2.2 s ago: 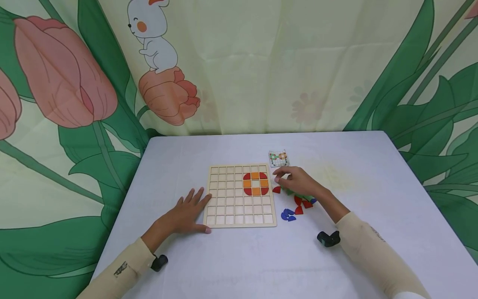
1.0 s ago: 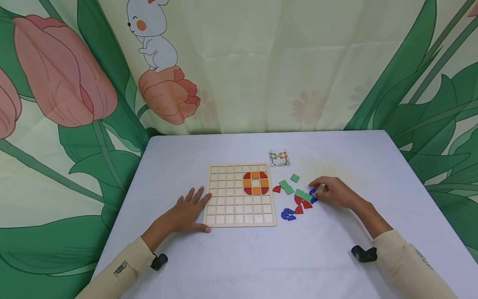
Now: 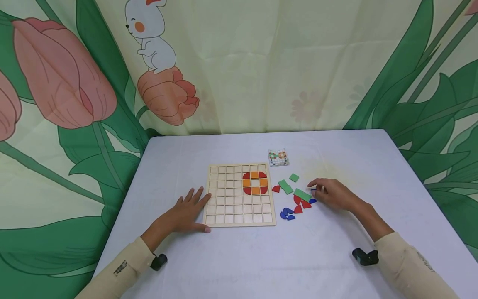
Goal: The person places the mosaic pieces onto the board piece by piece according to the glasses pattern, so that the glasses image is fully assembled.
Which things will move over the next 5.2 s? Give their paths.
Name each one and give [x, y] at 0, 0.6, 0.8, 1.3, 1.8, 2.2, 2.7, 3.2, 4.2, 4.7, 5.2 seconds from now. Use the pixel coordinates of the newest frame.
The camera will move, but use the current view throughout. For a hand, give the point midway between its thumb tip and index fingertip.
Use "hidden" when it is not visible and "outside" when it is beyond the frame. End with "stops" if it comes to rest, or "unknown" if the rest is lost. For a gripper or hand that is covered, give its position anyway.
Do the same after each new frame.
blue semicircle tile: [313, 189] [300, 190] [293, 192] [278, 196] [266, 197] stops
right hand: [314, 192] [300, 194] [293, 195] [277, 199] [265, 202] [265, 201] [269, 202] [266, 200] [310, 191] [316, 200] [315, 205]

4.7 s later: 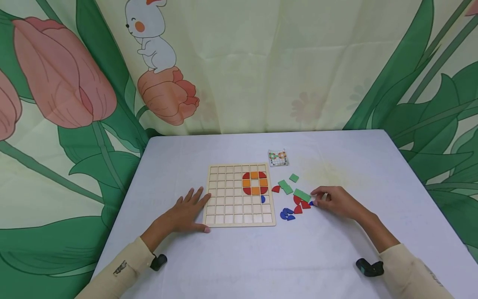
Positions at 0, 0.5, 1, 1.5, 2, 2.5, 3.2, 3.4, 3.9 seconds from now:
blue semicircle tile: [312, 202] [312, 204] [311, 199] [300, 199] [285, 203] [270, 205] [267, 207] stops
right hand: [316, 200] [315, 205] [313, 204] [300, 204] [286, 206] [270, 209] stops

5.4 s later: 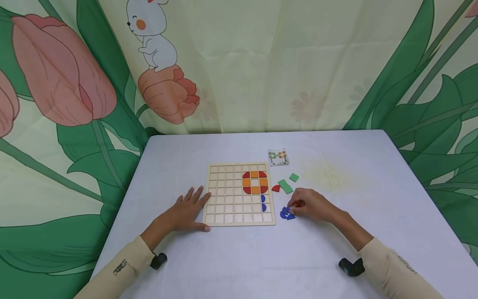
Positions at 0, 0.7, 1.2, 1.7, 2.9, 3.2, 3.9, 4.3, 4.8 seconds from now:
blue semicircle tile: [288, 210] [288, 209] [278, 205] [262, 214] [258, 217] stops
right hand: [291, 212] [290, 213] [279, 209] [264, 216] [261, 219] [260, 219] [260, 219] [261, 218] [282, 194]

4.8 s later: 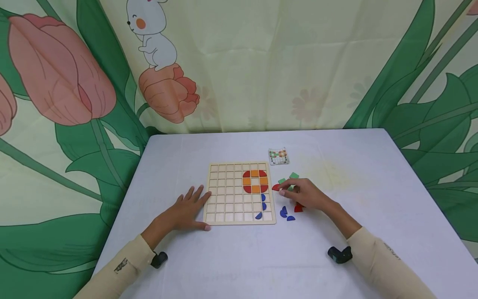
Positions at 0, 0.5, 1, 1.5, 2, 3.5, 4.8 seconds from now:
green square tile: [294, 175] [294, 177] [294, 175] [293, 177] [287, 174] [246, 180] [236, 182]
right hand: [282, 193] [296, 179] [296, 177] [294, 176] [290, 174] [248, 180] [238, 183]

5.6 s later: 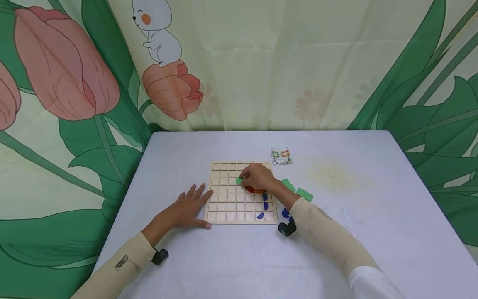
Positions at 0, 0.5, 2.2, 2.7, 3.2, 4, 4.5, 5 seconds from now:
green square tile: [301, 192] [301, 192] [301, 192] [301, 190] [291, 182] [274, 177] [263, 175] [251, 174]
right hand: [242, 182] [243, 181] [302, 192] [301, 192] [291, 185] [275, 179] [263, 177] [252, 176]

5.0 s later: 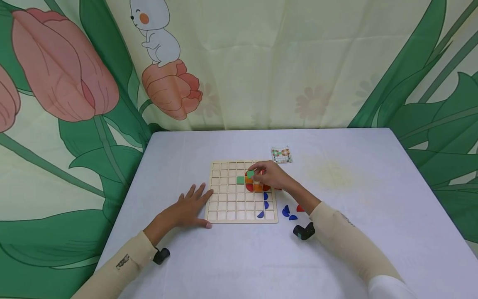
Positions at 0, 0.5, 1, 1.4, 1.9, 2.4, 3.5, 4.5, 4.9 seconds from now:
green square tile: [251, 174] [239, 176] [234, 179] stops
red quarter-circle tile: [279, 186] [279, 186] [279, 186] [279, 186] [279, 186] hidden [279, 185] [278, 179] [269, 177]
right hand: [252, 176] [241, 178] [236, 179] [234, 181] [234, 182] [254, 174] [281, 186] [276, 183] [267, 182]

